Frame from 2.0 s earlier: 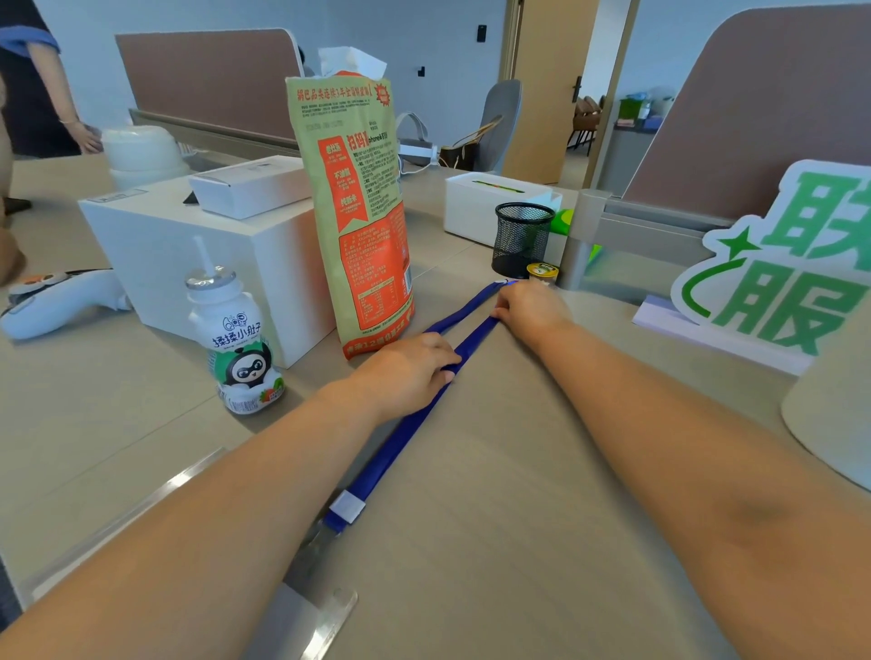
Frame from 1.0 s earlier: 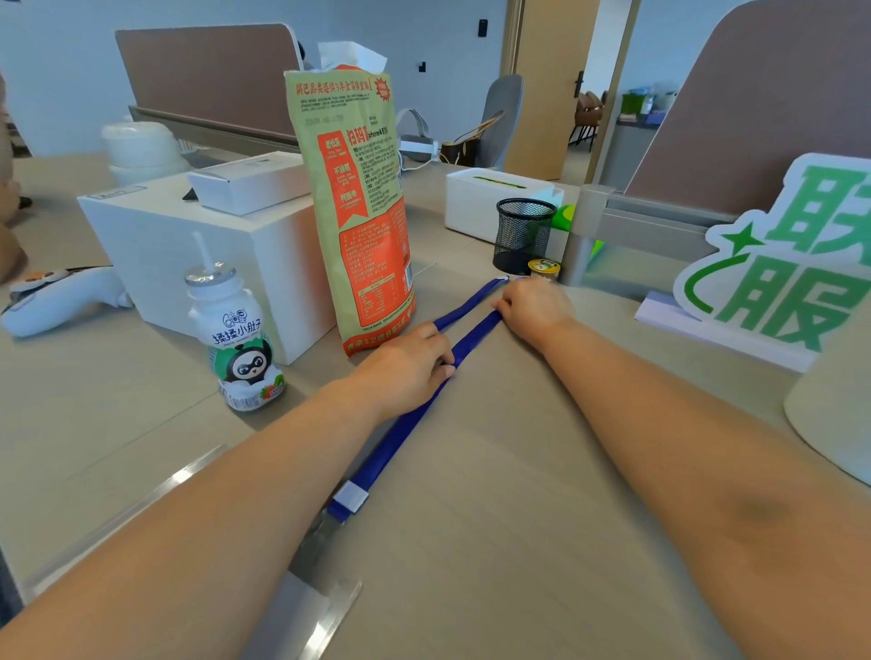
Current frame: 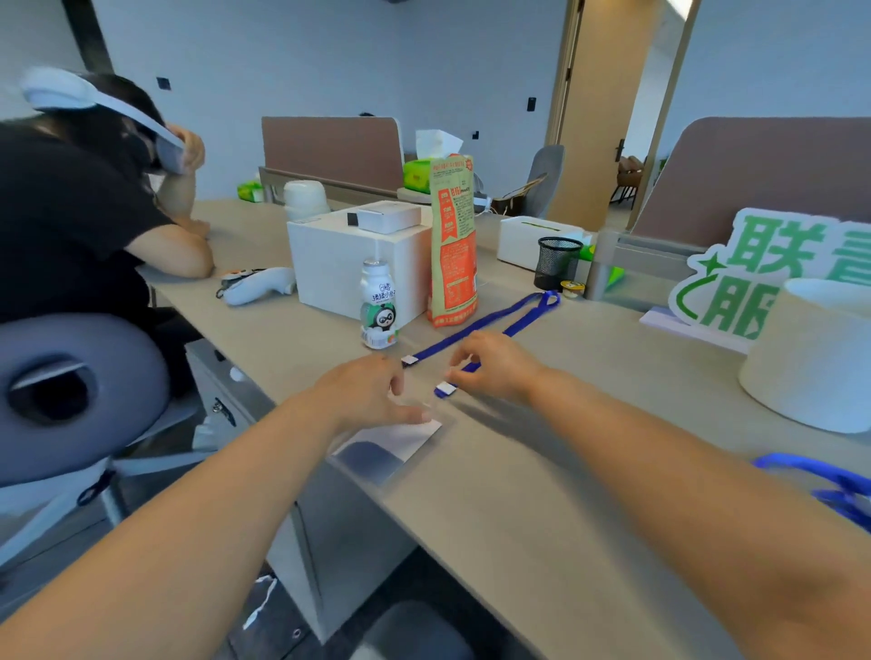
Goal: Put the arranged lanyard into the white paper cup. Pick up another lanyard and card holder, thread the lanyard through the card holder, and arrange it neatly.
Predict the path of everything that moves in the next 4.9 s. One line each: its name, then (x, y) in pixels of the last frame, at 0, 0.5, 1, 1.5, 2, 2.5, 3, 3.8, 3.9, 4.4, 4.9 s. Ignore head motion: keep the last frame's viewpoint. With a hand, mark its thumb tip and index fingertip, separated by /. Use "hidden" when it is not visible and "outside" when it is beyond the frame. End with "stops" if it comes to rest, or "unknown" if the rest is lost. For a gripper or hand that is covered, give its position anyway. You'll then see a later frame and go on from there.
blue lanyard with white clasp: (514, 328) (501, 341) stops
left hand: (430, 412)/(397, 393) (393, 441)/(363, 431) (411, 412)/(402, 415) (620, 445)/(618, 442) (840, 535)/(817, 509) outside outside outside outside outside outside
right hand: (444, 374)/(452, 368) (417, 412)/(436, 394) (465, 397)/(470, 390) (698, 447)/(696, 439) outside outside outside outside outside outside outside

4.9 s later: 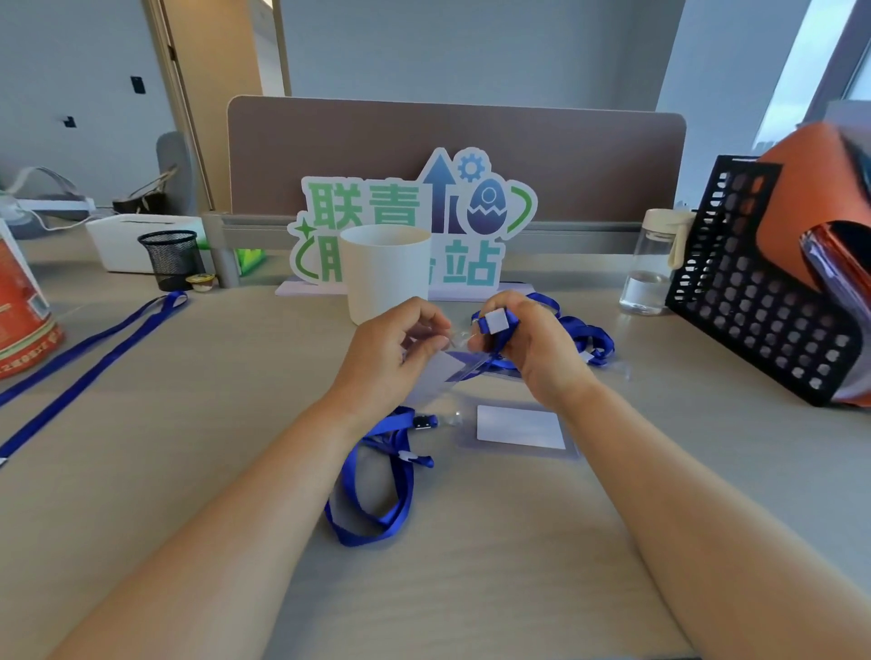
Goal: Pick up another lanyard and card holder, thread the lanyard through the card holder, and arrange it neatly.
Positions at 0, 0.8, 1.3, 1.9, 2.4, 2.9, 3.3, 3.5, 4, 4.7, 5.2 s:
blue lanyard with white clasp: (493, 343) (465, 394) (461, 397) (456, 393) (455, 394) (453, 394) (455, 392) (454, 395) (453, 397) (456, 359) (470, 288)
clear card holder with white card: (438, 377) (411, 365) (421, 350) (417, 341) (407, 342) (403, 346) (410, 348) (410, 371) (404, 380) (369, 415) (388, 377)
left hand: (443, 340)/(449, 333) (422, 351)/(414, 346) (432, 365)/(437, 354) (439, 367)/(443, 364) (426, 366)/(437, 377) (428, 364)/(446, 374) (423, 360)/(442, 366) (419, 352)/(423, 355) (413, 360)/(426, 338) (406, 334)/(411, 329) (423, 319)/(422, 331)
right hand: (496, 301)/(477, 316) (454, 349)/(445, 356) (454, 356)/(447, 361) (450, 367)/(439, 367) (446, 367)/(437, 368) (449, 365)/(440, 369) (448, 360)/(441, 365) (448, 361)/(445, 367) (445, 361)/(441, 368) (487, 304)/(479, 307) (519, 241)/(516, 239)

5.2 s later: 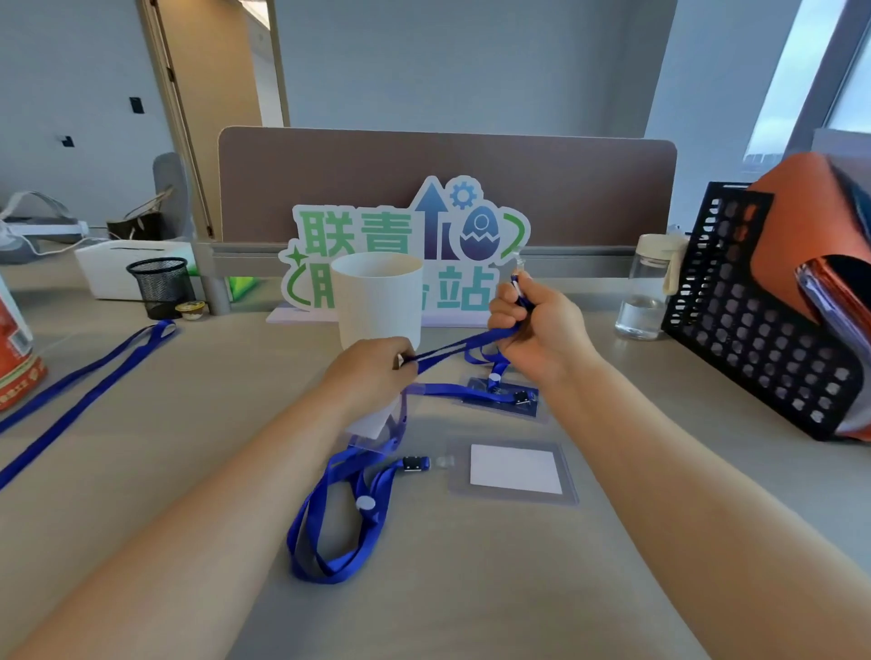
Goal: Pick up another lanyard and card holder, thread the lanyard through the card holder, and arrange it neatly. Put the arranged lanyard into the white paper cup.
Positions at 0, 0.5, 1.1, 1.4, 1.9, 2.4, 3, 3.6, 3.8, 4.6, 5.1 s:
blue lanyard with white clasp: (456, 347) (398, 324) (398, 330) (364, 326) (350, 327) (368, 278) (368, 275) hidden hidden hidden hidden
clear card holder with white card: (377, 419) (323, 371) (328, 362) (298, 356) (290, 355) (293, 372) (300, 349) (301, 368) (318, 391) (501, 375) (516, 381)
left hand: (414, 356)/(413, 369) (374, 306)/(379, 305) (355, 261)/(369, 291) (316, 255)/(327, 289) (296, 275)/(292, 308) (289, 288)/(282, 332) (288, 308)/(285, 316) (309, 319)/(303, 325) (334, 342)/(323, 348) (506, 344)/(500, 342) (516, 347)/(515, 345)
right hand: (511, 278)/(507, 277) (511, 290)/(502, 274) (386, 388)/(383, 366) (373, 375)/(372, 365) (378, 348)/(367, 349) (386, 271)/(370, 259) (369, 265)/(363, 256) (385, 283)/(373, 285) (403, 308)/(390, 312) (610, 365)/(593, 366) (598, 402)/(600, 393)

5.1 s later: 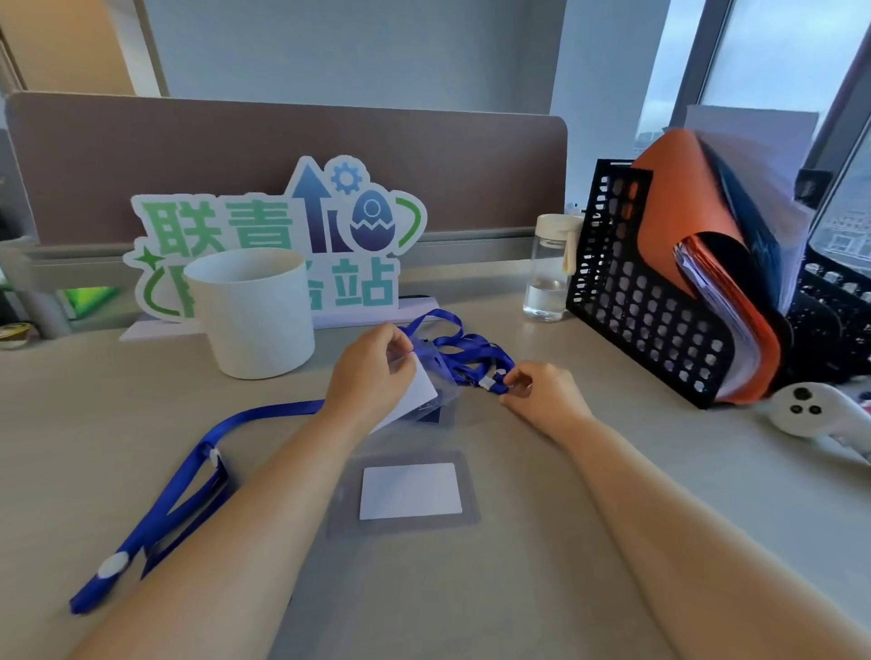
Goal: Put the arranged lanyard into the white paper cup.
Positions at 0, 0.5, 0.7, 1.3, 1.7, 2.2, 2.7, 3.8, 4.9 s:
clear card holder with white card: (411, 389) (398, 392) (364, 385) (259, 418) (254, 416) (257, 421) (255, 422) (247, 426) (241, 433)
blue lanyard with white clasp: (476, 363) (469, 357) (457, 354) (437, 352) (418, 354) stops
left hand: (409, 351)/(407, 349) (423, 355)/(415, 352) (403, 335)/(390, 338) (328, 400)/(289, 377) (312, 412)/(274, 383) (316, 408)/(281, 387) (307, 400)/(276, 384) (312, 395)/(291, 392) (307, 381)/(303, 389)
right hand: (503, 396)/(505, 387) (482, 365)/(494, 363) (465, 360)/(467, 344) (359, 367)/(356, 352) (320, 390)/(330, 373) (318, 386)/(331, 375) (315, 386)/(320, 374) (312, 391)/(305, 376) (311, 389)/(304, 377)

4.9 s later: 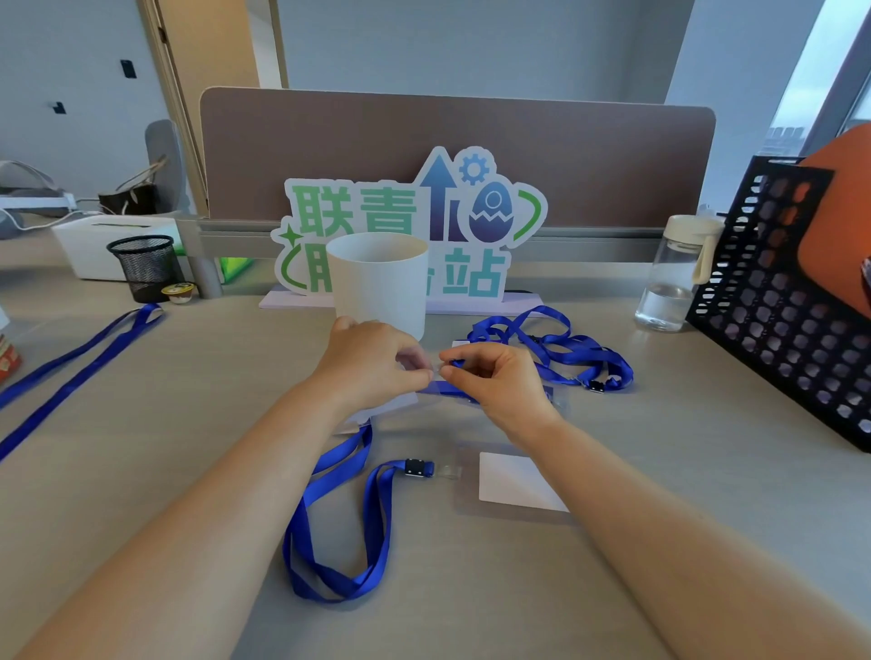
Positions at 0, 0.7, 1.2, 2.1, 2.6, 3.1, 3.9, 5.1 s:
clear card holder with white card: (385, 400) (368, 407) (331, 446) (221, 470) (5, 603) outside outside outside
blue lanyard with white clasp: (548, 350) (550, 350) (458, 358) (369, 342) (169, 376) (71, 408) (112, 379) (131, 341)
left hand: (438, 360)/(431, 368) (433, 374)/(429, 378) (389, 397)/(395, 404) (306, 381)/(286, 416) (101, 475)/(69, 526) (4, 546)/(5, 537) (85, 423)/(98, 441) (118, 328)/(137, 333)
right hand: (440, 369)/(436, 356) (449, 354)/(438, 340) (484, 339)/(476, 320) (387, 297)/(387, 285) (190, 292)/(170, 277) (68, 318)/(37, 298) (149, 306)/(123, 296) (195, 286)/(166, 277)

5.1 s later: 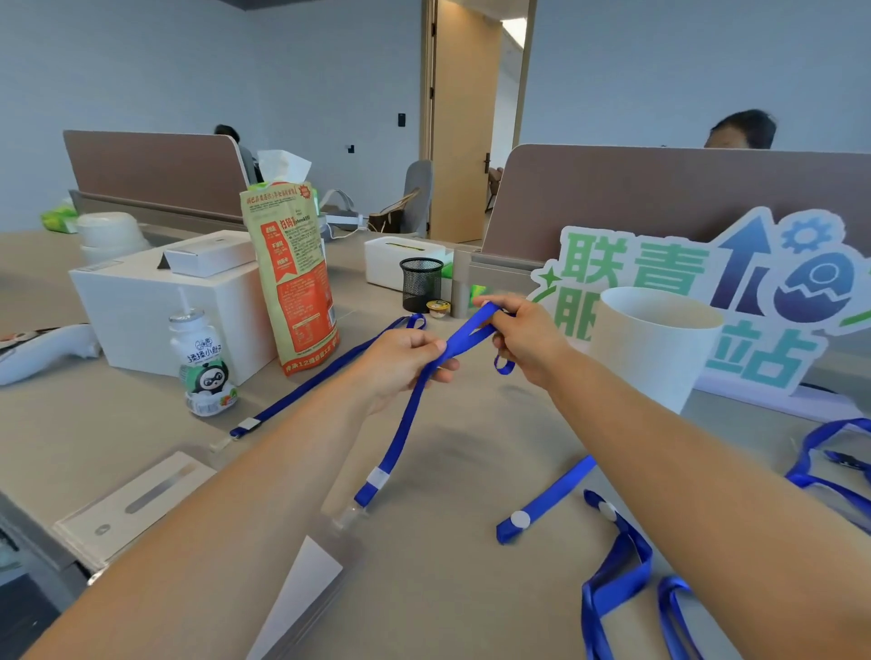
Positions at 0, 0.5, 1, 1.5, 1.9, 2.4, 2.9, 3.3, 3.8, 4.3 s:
clear card holder with white card: (297, 592) (297, 592) (297, 592) (297, 592) (297, 592) (297, 592) (297, 592) (297, 592) (297, 592) (294, 568)
blue lanyard with white clasp: (442, 354) (424, 365) (417, 378) (398, 383) (417, 421) (414, 414) (402, 420) (396, 413) (395, 406) (399, 390)
left hand: (442, 342)/(454, 350) (412, 357)/(421, 368) (402, 372)/(408, 376) (383, 375)/(386, 373) (393, 396)/(386, 387) (408, 406)/(420, 386) (409, 403)/(414, 392) (404, 401)/(411, 385) (372, 422)/(368, 411) (335, 561)/(307, 529)
right hand: (494, 317)/(473, 305) (521, 322)/(509, 313) (517, 317)/(513, 318) (440, 335)/(449, 325) (449, 320)/(451, 319) (440, 340)/(437, 332) (432, 334)/(433, 332) (410, 348)/(421, 348) (393, 379)/(395, 366) (364, 444)/(378, 429)

